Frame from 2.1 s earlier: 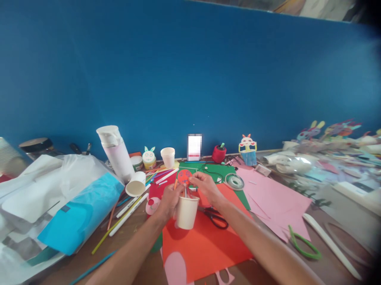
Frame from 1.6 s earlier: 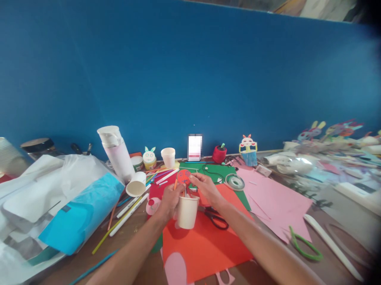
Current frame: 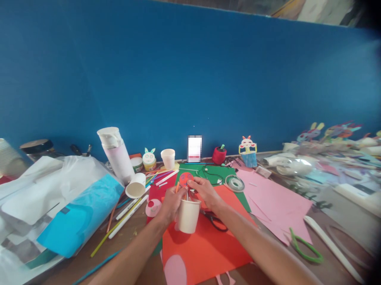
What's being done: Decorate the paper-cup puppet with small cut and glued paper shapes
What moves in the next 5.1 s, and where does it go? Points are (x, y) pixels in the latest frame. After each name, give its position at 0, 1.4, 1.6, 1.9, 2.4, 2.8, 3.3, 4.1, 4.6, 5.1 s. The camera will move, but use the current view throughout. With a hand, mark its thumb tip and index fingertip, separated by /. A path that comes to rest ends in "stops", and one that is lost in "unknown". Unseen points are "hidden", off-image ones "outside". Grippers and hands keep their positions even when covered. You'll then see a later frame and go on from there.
white paper-cup puppet with red paper head: (188, 211) hidden (178, 195) (174, 192) (170, 184) (168, 181) (175, 190) (179, 193) stops
right hand: (189, 181)/(187, 184) (179, 227)/(166, 222) (162, 260)/(158, 249) (166, 253)/(174, 249) (176, 209)/(177, 218) (178, 207)/(178, 217) (191, 183)/(185, 186) (192, 181)/(188, 185) (193, 182)/(188, 188) (192, 183)/(189, 190)

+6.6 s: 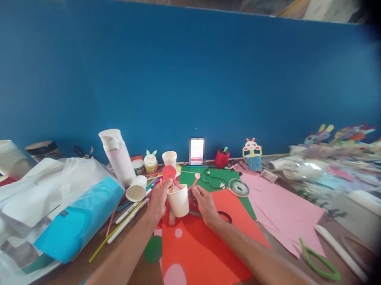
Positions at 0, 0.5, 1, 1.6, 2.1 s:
white paper-cup puppet with red paper head: (178, 198) (176, 196) (176, 195) (176, 196) (187, 207)
left hand: (172, 180)/(176, 181) (169, 179)/(171, 179) (169, 178)/(171, 180) (170, 179)/(171, 182) (185, 187)/(185, 189)
right hand: (193, 187)/(190, 194) (194, 187)/(191, 195) (191, 191)/(188, 193) (185, 203)/(182, 206) (198, 178)/(194, 179)

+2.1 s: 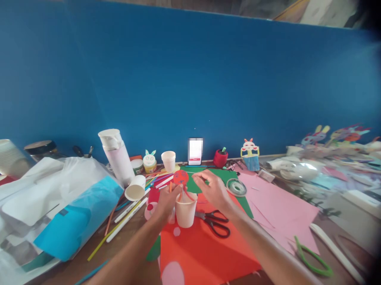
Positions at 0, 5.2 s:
right hand: (197, 177)/(192, 178) (188, 185)/(185, 185)

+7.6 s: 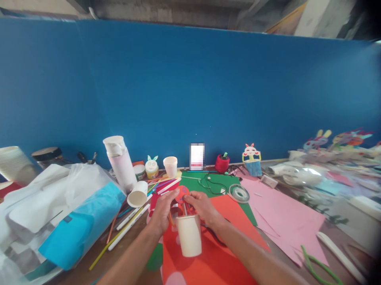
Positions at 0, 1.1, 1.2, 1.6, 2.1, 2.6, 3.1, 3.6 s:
left hand: (179, 192)/(182, 193) (185, 197)/(185, 196) (185, 197)/(185, 197) (183, 197)/(183, 198) stops

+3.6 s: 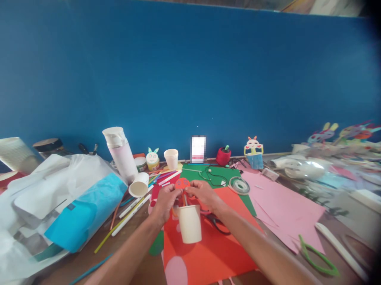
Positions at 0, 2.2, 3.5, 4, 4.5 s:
white paper-cup puppet with red paper head: (189, 219) hidden (179, 212) stops
right hand: (186, 189)/(187, 191) (204, 174)/(203, 178) (187, 184)/(188, 185) stops

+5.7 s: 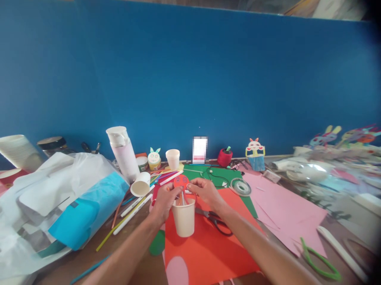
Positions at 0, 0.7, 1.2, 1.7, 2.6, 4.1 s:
white paper-cup puppet with red paper head: (183, 214) (185, 215) (185, 215) (184, 214) (183, 213) (176, 196)
left hand: (183, 188)/(184, 189) (184, 189)/(184, 191) (184, 188)/(184, 189) (183, 188)/(183, 188) (180, 188)/(180, 190) (171, 178)/(172, 178)
right hand: (188, 185)/(189, 188) (190, 186)/(191, 190) (190, 185)/(190, 188) (191, 184)/(189, 185) (203, 174)/(199, 177) (181, 207)/(183, 191)

